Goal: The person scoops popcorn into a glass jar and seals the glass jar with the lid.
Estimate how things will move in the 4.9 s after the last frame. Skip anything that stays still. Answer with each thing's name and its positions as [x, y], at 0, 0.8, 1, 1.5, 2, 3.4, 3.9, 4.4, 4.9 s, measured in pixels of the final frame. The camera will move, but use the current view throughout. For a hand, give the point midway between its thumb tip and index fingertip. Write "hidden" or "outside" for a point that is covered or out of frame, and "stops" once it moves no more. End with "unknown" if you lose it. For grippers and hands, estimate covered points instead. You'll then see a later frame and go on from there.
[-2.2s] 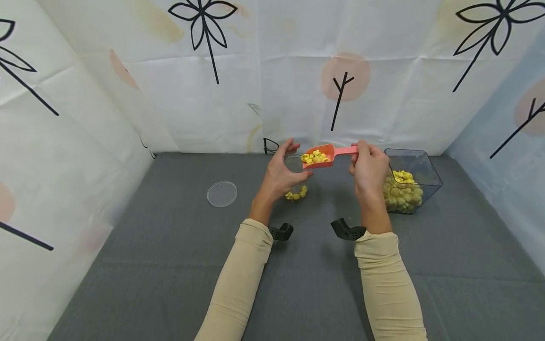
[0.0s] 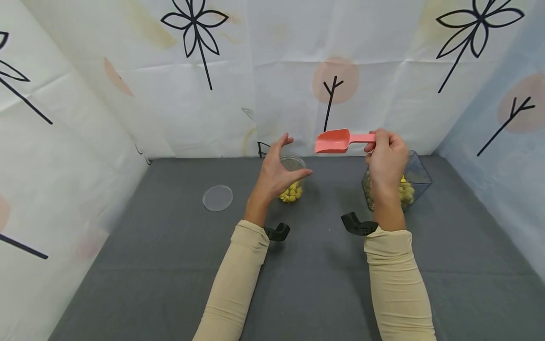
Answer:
pink plastic scoop: [341, 141] [377, 131] [387, 133] [408, 139] [416, 150] [410, 164] [406, 169] [405, 170] [403, 175]
left hand: [298, 151] [333, 143] [345, 146] [369, 151] [386, 157] [393, 163] stops
right hand: [375, 131] [419, 118] [428, 118] [452, 123] [449, 131] [417, 151] [417, 156] stops

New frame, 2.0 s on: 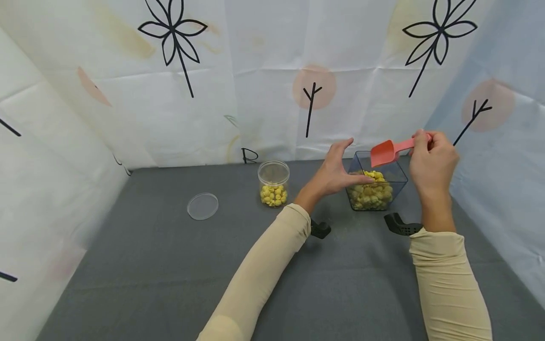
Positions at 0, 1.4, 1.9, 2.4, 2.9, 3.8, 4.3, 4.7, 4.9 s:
pink plastic scoop: [391, 151] [386, 164] [383, 169] [382, 170] [381, 174] [380, 175] [383, 174] stops
right hand: [419, 132] [392, 152] [392, 156] [392, 158] [395, 158] [396, 159] [405, 159] stops

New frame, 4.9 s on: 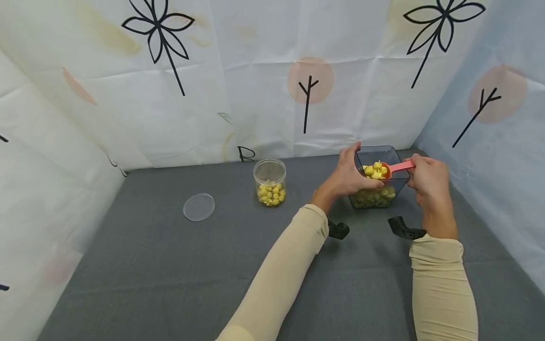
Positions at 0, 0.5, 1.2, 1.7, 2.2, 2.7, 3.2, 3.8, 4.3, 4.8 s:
pink plastic scoop: [387, 170] [391, 169] [392, 168] [398, 166] [401, 162] [400, 158] [394, 149] [376, 144] [357, 141] [333, 144]
left hand: [373, 160] [372, 161] [372, 160] [372, 161] [371, 161] [371, 158] [358, 151] [334, 145] [310, 143] [288, 149]
right hand: [411, 156] [419, 156] [420, 156] [431, 156] [435, 154] [437, 153] [432, 143] [413, 135] [394, 131] [366, 132]

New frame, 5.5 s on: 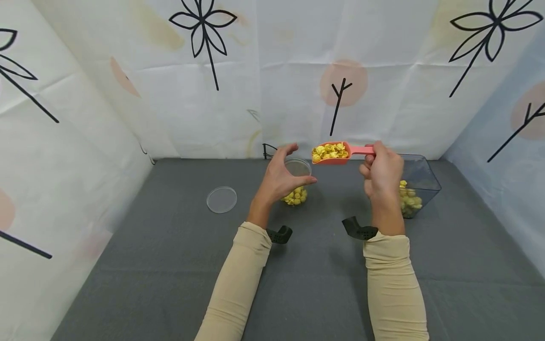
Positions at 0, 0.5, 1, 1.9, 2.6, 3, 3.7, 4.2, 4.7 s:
pink plastic scoop: [340, 152] [331, 157] [325, 159] [322, 159] [323, 155] [334, 150] [366, 141] [394, 138] [420, 142]
left hand: [305, 161] [305, 164] [305, 165] [305, 166] [305, 167] [305, 165] [321, 151] [350, 151] [378, 156]
right hand: [372, 143] [362, 146] [355, 145] [346, 143] [350, 143] [365, 138] [404, 128] [437, 125] [466, 126]

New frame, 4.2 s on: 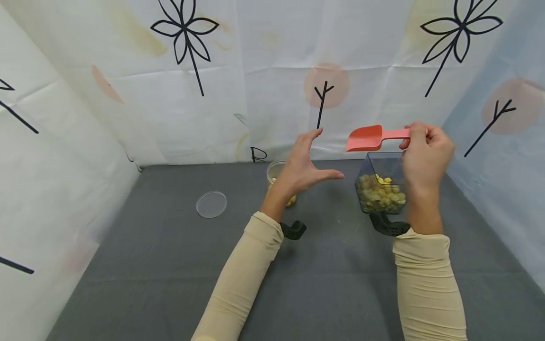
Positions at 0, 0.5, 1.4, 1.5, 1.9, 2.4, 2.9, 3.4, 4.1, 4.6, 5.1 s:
pink plastic scoop: [374, 137] [398, 140] [405, 155] [404, 159] [403, 166] [402, 170] [401, 174] [395, 179] stops
left hand: [333, 151] [360, 155] [381, 161] [382, 162] stops
right hand: [412, 124] [438, 124] [435, 136] [430, 139] [426, 146] [423, 153] [416, 157] [410, 164] [408, 163] [407, 163] [411, 163]

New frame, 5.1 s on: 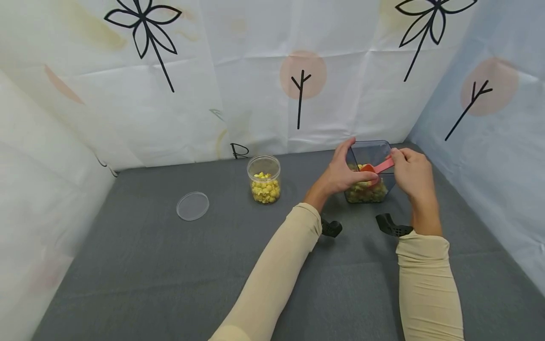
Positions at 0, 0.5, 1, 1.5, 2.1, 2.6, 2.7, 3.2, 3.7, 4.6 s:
pink plastic scoop: [376, 170] [376, 170] [375, 169] [376, 166] [379, 166] [382, 166] [382, 166] [389, 163] [394, 157] [395, 146]
left hand: [367, 154] [367, 155] [367, 154] [366, 155] [366, 155] [366, 155] [366, 155] [365, 155] [365, 155] [359, 143]
right hand: [393, 152] [394, 152] [393, 153] [399, 151] [406, 151] [409, 153] [409, 153] [421, 151] [430, 152] [432, 145]

